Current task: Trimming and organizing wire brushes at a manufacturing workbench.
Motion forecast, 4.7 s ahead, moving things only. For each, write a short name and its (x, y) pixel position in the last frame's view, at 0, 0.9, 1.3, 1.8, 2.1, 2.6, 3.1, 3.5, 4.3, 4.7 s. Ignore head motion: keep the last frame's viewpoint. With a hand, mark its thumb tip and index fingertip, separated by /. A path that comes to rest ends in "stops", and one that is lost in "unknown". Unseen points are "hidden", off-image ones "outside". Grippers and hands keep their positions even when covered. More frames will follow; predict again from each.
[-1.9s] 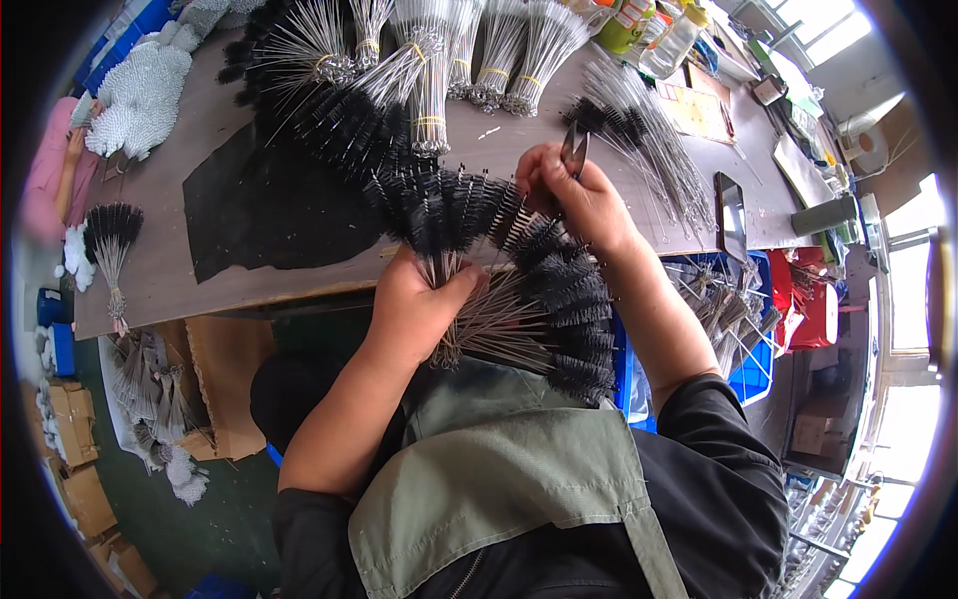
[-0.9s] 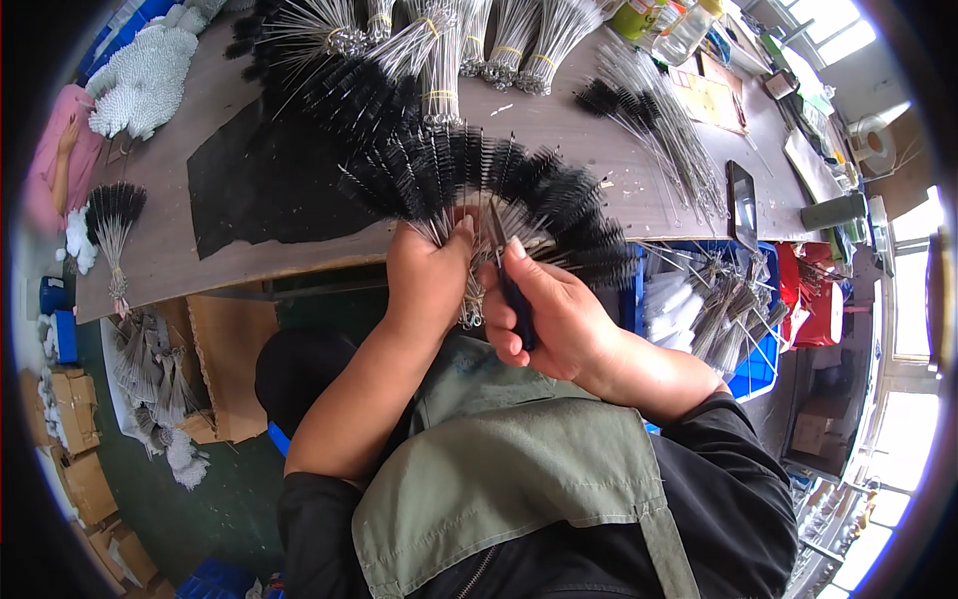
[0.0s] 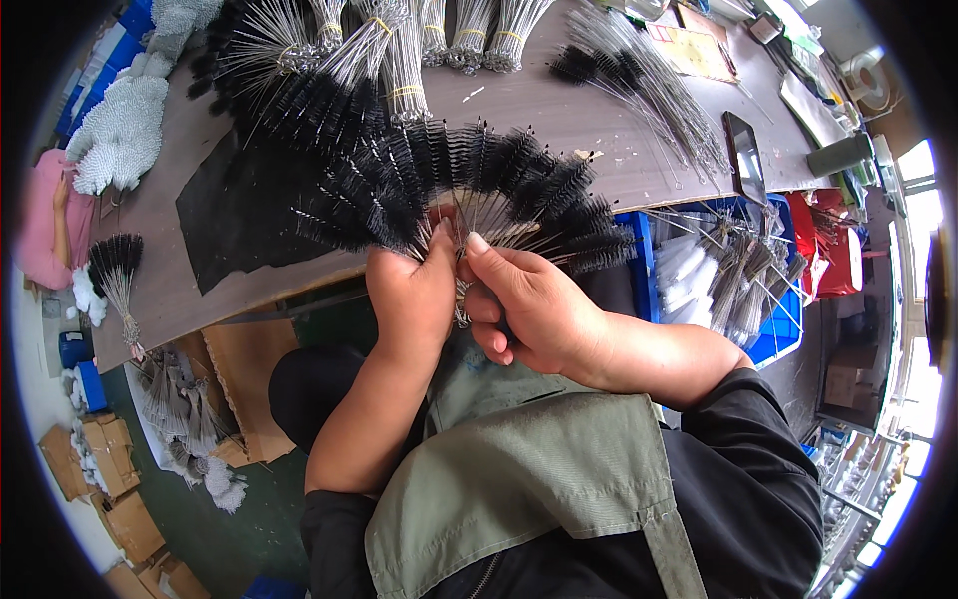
bundle of black wire brushes: (464, 195) (472, 195) (471, 193) (472, 190) (474, 188) (473, 195) (499, 236) (505, 256) (503, 233) (485, 199)
blue-handled thread snips: (472, 262) (473, 262) (478, 261) (479, 253) (481, 251) (482, 262) (665, 70) (527, 111) (595, 90) (506, 273)
left hand: (441, 228)/(442, 212) (434, 224)/(443, 215) (434, 223)/(444, 218) (439, 225)/(448, 217) (440, 226)/(449, 218) (444, 227)/(455, 221) (463, 236)/(466, 223) (465, 234)/(463, 215) (476, 232)/(465, 211) (472, 224)/(474, 218)
right hand: (474, 234)/(454, 282) (478, 238)/(463, 285) (483, 235)/(465, 286) (486, 224)/(468, 276) (486, 226)/(472, 278) (487, 235)/(472, 284) (686, 56)/(608, 85) (506, 169)/(500, 152) (609, 57)/(558, 69) (519, 240)/(480, 290)

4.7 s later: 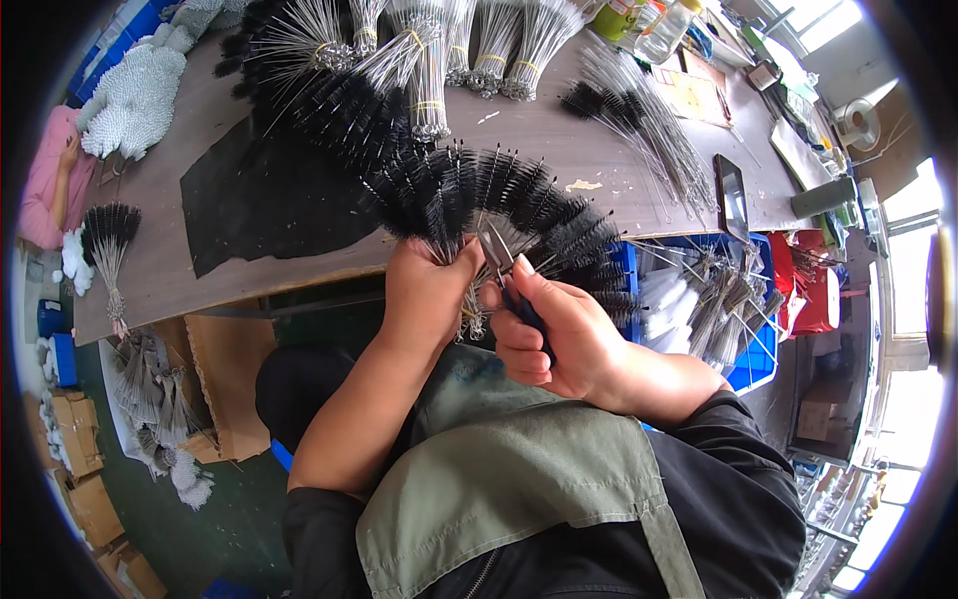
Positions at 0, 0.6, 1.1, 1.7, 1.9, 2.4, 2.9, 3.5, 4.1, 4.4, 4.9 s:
bundle of black wire brushes: (494, 217) (492, 218) (499, 222) (501, 222) (499, 222) (502, 220) (503, 220) (524, 266) (506, 276) (509, 266) (488, 254)
blue-handled thread snips: (512, 285) (508, 285) (502, 282) (500, 285) (502, 292) (498, 289) (497, 286) (600, 103) (570, 150) (603, 113) (538, 231)
left hand: (479, 238)/(482, 233) (471, 245)/(475, 241) (469, 248)/(474, 236) (474, 252)/(479, 240) (469, 247)/(472, 235) (474, 252)/(482, 245) (475, 252)/(479, 245) (490, 261)/(484, 242) (467, 261)/(464, 238) (476, 258)/(473, 245) (468, 255)/(462, 236)
right hand: (526, 255)/(486, 299) (517, 262)/(490, 307) (509, 259)/(479, 302) (505, 259)/(478, 306) (511, 261)/(479, 309) (505, 260)/(475, 307) (506, 259)/(475, 307) (556, 121)/(570, 92) (541, 196)/(534, 158) (611, 129)/(573, 119) (540, 224)/(529, 267)

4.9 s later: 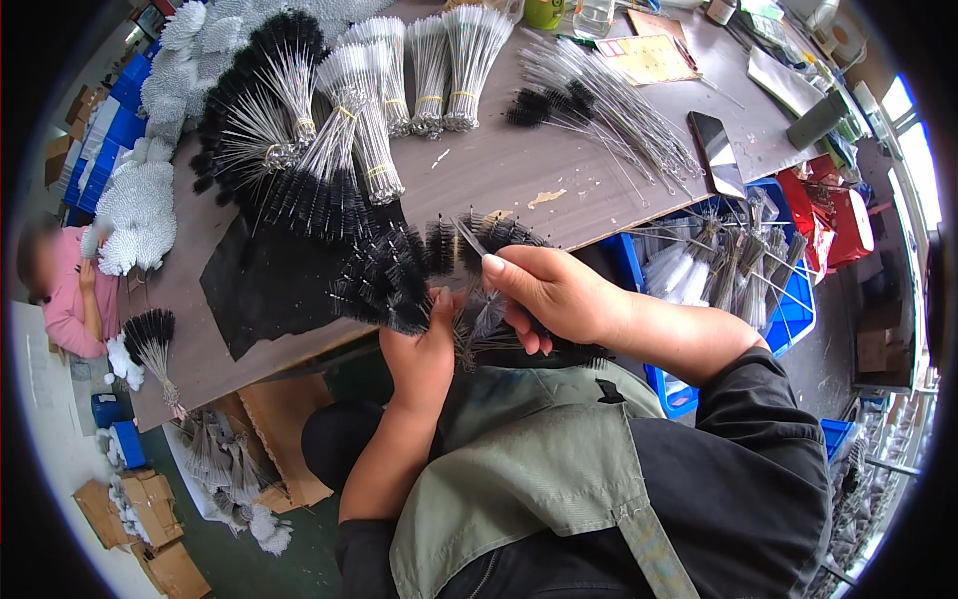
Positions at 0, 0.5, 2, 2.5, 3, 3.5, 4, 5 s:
bundle of black wire brushes: (464, 292) (465, 291) (522, 316) (512, 329) (518, 324) (511, 316) (533, 358) (523, 282)
blue-handled thread snips: (491, 267) (507, 266) (482, 216) (566, 164) (523, 246) (505, 253) (492, 231) (545, 148)
left hand: (446, 297)/(437, 281) (442, 292)/(435, 281) (499, 328)/(497, 309) (498, 356)/(486, 354) (499, 344)/(492, 337) (488, 334)/(482, 323) (509, 334)/(508, 318) (492, 310)/(475, 292)
right hand: (486, 262)/(494, 300) (497, 238)/(497, 282) (512, 224)/(469, 228) (602, 253)/(536, 198) (542, 253)/(512, 230) (539, 248)/(515, 226) (523, 365)/(481, 204) (517, 203)/(528, 188)

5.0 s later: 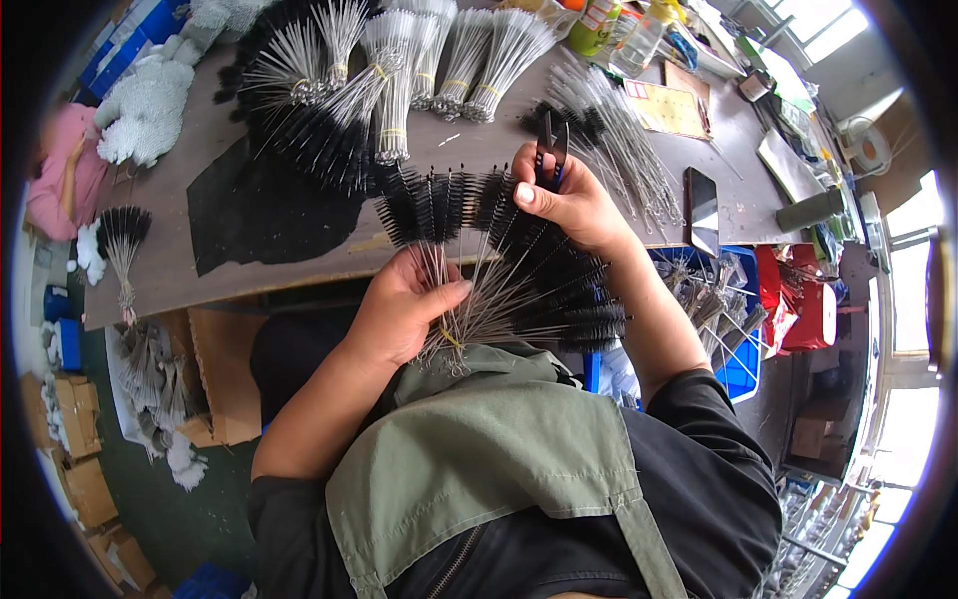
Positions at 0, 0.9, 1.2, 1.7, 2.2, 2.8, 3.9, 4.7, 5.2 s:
bundle of black wire brushes: (494, 267) (473, 233) (486, 241) (486, 255) (484, 258) (497, 266) (476, 236) stops
blue-handled thread snips: (549, 156) (540, 145) (536, 145) (537, 98) (532, 162) (505, 116) (511, 148) (504, 145) (517, 145)
left hand: (458, 286)/(447, 266) (441, 263)/(431, 245) (447, 265)/(438, 246) (446, 273)/(440, 251) (452, 276)/(447, 251) (464, 285)/(458, 260) (455, 246)/(431, 236) (445, 235)/(429, 229) (442, 243)/(425, 229)
right hand: (511, 195)/(523, 185) (513, 167)/(514, 162) (493, 177)/(485, 142) (536, 101)/(510, 108) (542, 180)/(539, 151) (494, 142)/(495, 133) (482, 188)/(465, 158) (487, 187)/(481, 147) (485, 190)/(510, 164)

